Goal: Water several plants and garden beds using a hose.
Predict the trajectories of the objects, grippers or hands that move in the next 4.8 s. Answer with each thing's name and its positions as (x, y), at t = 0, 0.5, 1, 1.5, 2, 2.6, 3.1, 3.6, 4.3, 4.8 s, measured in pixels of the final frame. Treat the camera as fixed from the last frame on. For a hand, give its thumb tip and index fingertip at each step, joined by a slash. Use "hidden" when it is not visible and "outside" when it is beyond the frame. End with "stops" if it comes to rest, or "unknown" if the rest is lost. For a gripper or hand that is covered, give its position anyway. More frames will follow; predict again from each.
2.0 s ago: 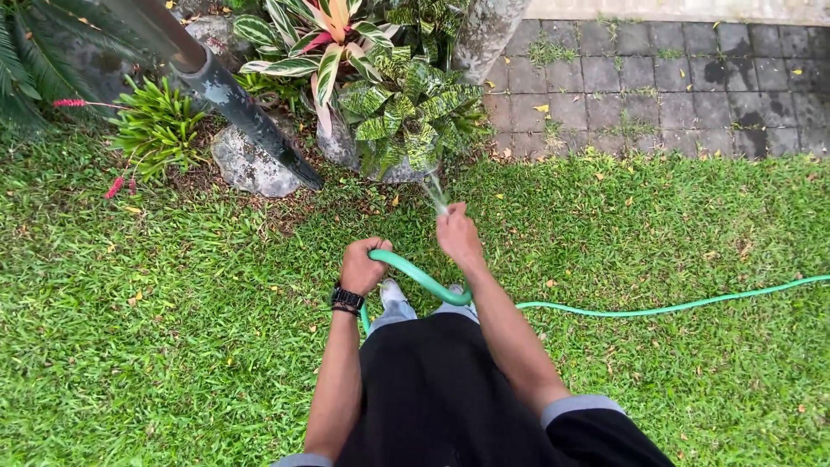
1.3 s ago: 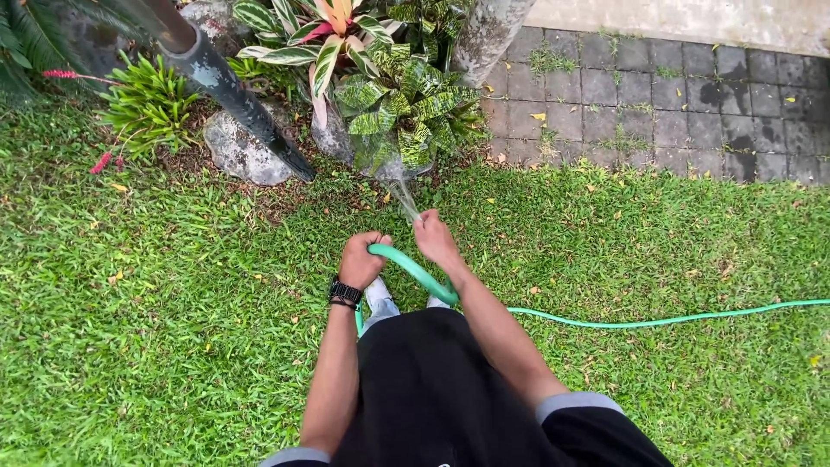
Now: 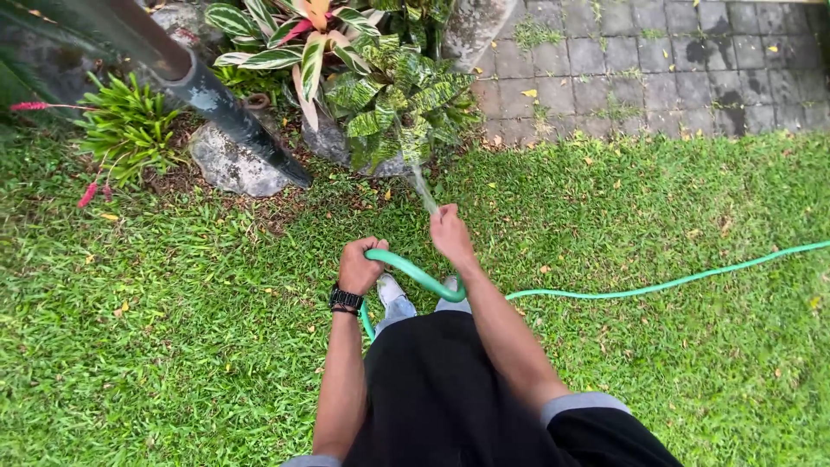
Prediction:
green garden hose: (419, 275) (418, 262) (436, 210) (443, 182) (435, 179) (427, 178) (426, 176) (426, 176) (430, 173) (436, 177)
left hand: (386, 243)/(377, 259) (378, 233)/(373, 250) (393, 192)/(389, 211) (405, 164)/(402, 184) (392, 162)/(389, 180) (380, 163)/(378, 183) (379, 164)/(379, 181) (379, 166)/(379, 178) (380, 161)/(378, 182) (385, 167)/(384, 182)
right hand: (439, 211)/(446, 211) (423, 185)/(430, 181) (432, 131)/(437, 134) (431, 114)/(434, 113) (429, 104)/(434, 105) (425, 93)/(432, 85) (421, 89)/(426, 81) (416, 91)/(422, 87) (423, 69)/(427, 61) (431, 71)/(433, 64)

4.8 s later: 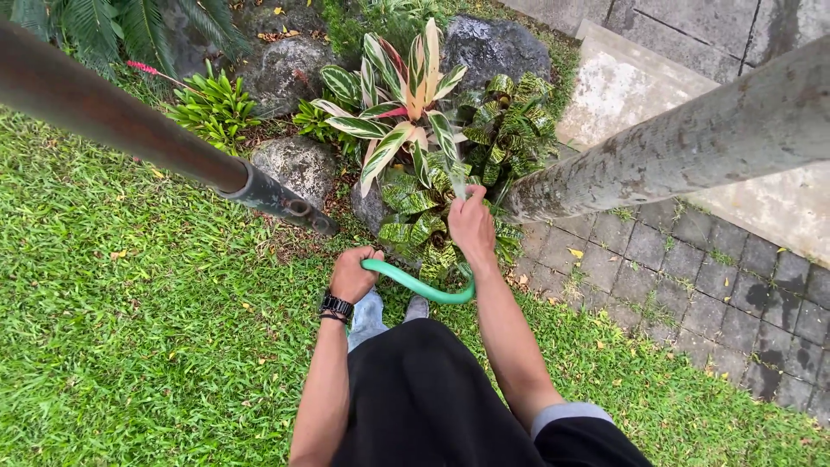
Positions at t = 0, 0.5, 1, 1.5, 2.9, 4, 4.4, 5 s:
green garden hose: (420, 287) (423, 304) (402, 312) (374, 325) (332, 365) (342, 382) (357, 373) (347, 367)
left hand: (381, 255)/(373, 267) (387, 269)/(373, 283) (371, 276)/(357, 288) (341, 289)/(329, 303) (297, 319)/(276, 325) (328, 325)/(319, 323) (329, 318)/(333, 313) (329, 310)/(323, 313)
right hand: (463, 198)/(470, 193) (464, 226)/(472, 220) (440, 249)/(449, 247) (417, 255)/(429, 250) (421, 305)/(436, 305) (400, 323)/(415, 321) (404, 318)/(416, 312) (430, 314)/(442, 311)

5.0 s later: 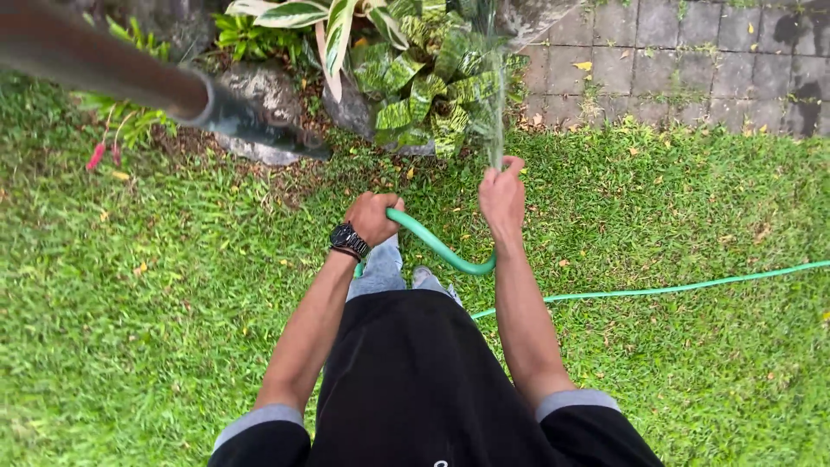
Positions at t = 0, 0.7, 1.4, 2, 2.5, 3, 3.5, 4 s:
green garden hose: (441, 249) (436, 245) (453, 250) (383, 295) (328, 308) (276, 314) (120, 301) (35, 261)
left hand: (401, 205)/(396, 212) (408, 187)/(394, 203) (414, 210)/(403, 228) (321, 295)/(323, 307) (274, 335)/(277, 334) (228, 345)/(234, 353) (34, 333)/(46, 328) outside
right hand: (494, 168)/(503, 162) (479, 183)/(487, 181) (466, 191)/(473, 185) (378, 211)/(382, 198) (313, 203)/(322, 192) (239, 208)/(250, 195) (109, 185)/(127, 175) (87, 174)/(114, 169)

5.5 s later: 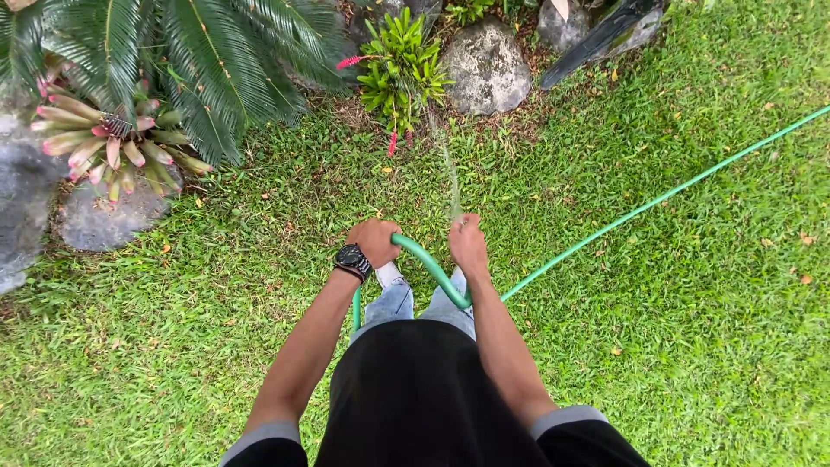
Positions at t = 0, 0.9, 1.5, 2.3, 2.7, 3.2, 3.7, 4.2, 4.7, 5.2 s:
green garden hose: (434, 270) (454, 258) (459, 239) (521, 183) (516, 173) (496, 179) (506, 171) (533, 176) (539, 182) (523, 162)
left hand: (392, 243)/(394, 243) (413, 233)/(415, 230) (426, 214)/(425, 214) (475, 144)/(468, 138) (478, 132)/(471, 122) (461, 133)/(458, 123) (472, 132)/(466, 123) (494, 139)/(488, 137) (507, 135)/(498, 140) (481, 113)/(470, 135)
right hand: (456, 221)/(464, 218) (463, 210)/(472, 205) (474, 190)/(485, 189) (543, 121)/(551, 119) (549, 121)/(555, 120) (542, 121)/(548, 123) (541, 108)/(548, 108) (565, 103)/(570, 102) (551, 130)/(557, 132) (554, 63)/(555, 60)

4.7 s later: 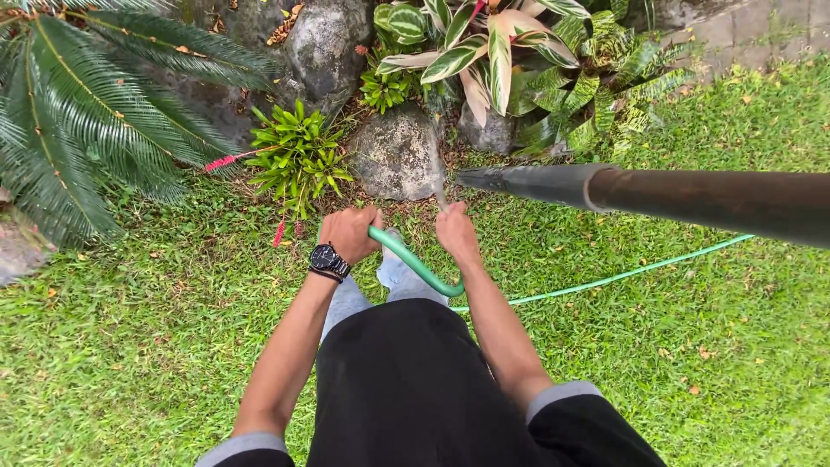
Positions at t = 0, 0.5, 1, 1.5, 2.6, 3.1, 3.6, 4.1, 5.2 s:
green garden hose: (419, 266) (394, 252) (393, 255) (402, 259) (347, 319) (329, 339) (336, 326) (338, 322) (219, 348)
left hand: (383, 222)/(373, 225) (350, 201)/(339, 220) (340, 209)/(330, 227) (345, 220)/(336, 240) (277, 319)/(282, 337) (255, 347)/(260, 361) (261, 346)/(268, 357) (271, 343)/(280, 356) (133, 373)/(142, 378)
right hand: (445, 211)/(454, 211) (437, 160)/(443, 153) (448, 151)/(459, 142) (443, 159)/(450, 153) (316, 226)/(318, 210) (303, 247)/(307, 235) (305, 237)/(313, 232) (301, 209)/(307, 200) (200, 278)/(215, 269)

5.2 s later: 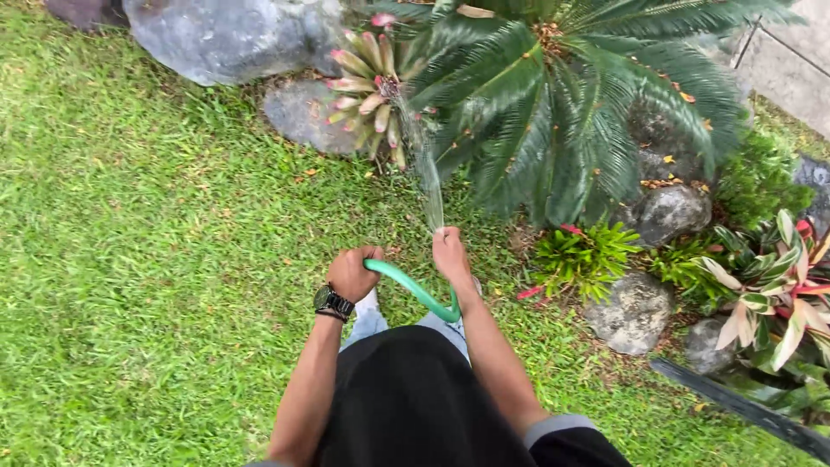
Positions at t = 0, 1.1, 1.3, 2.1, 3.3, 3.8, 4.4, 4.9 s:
green garden hose: (416, 289) (412, 291) (432, 298) (469, 319) (374, 294) (367, 288) (382, 257) (377, 230)
left hand: (381, 253)/(376, 261) (375, 264)/(376, 263) (398, 262)/(394, 267) (440, 276)/(428, 288) (338, 266)/(334, 274) (327, 261)/(325, 267) (343, 224)/(342, 229) (337, 188)/(330, 195)
right hand: (439, 229)/(444, 230) (451, 224)/(457, 223) (485, 232)/(489, 234) (526, 250)/(527, 249) (418, 230)/(423, 232) (416, 204)/(424, 200) (428, 186)/(435, 183) (425, 178)/(429, 182)

